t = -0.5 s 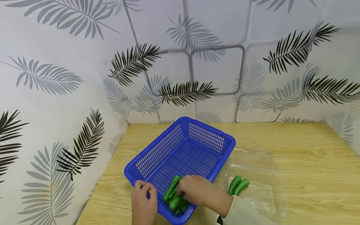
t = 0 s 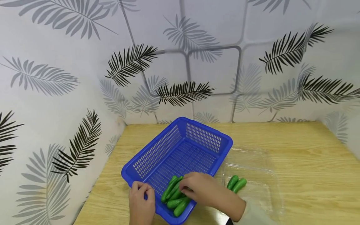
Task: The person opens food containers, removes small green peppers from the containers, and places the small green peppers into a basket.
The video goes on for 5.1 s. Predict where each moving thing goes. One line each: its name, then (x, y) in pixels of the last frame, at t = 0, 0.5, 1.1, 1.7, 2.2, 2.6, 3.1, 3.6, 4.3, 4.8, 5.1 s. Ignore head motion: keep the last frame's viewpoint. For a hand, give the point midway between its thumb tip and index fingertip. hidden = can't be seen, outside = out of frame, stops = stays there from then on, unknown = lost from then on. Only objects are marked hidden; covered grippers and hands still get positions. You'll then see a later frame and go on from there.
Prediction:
long curved green pepper: (238, 186) (238, 186) (238, 186) (232, 190) (239, 188) (238, 176) (209, 174) (186, 185) (179, 195) stops
right hand: (183, 185) (213, 173) (243, 183) (234, 182) (240, 183) (240, 173) (214, 170) (195, 176) (185, 186) (183, 186) (183, 182)

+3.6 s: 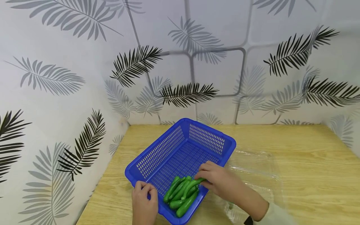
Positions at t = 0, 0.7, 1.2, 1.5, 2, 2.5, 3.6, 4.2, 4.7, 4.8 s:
long curved green pepper: (190, 186) (182, 196) (182, 197) (182, 198) (184, 196) stops
curved dark green pepper: (234, 186) (234, 186) (234, 186) (234, 186) (234, 186) (234, 186) (235, 190) (241, 174) (214, 174) (208, 175)
right hand: (198, 177) (188, 187) (186, 187) (186, 183) (206, 172) (229, 175) (231, 183) (238, 171) (215, 170) (209, 171)

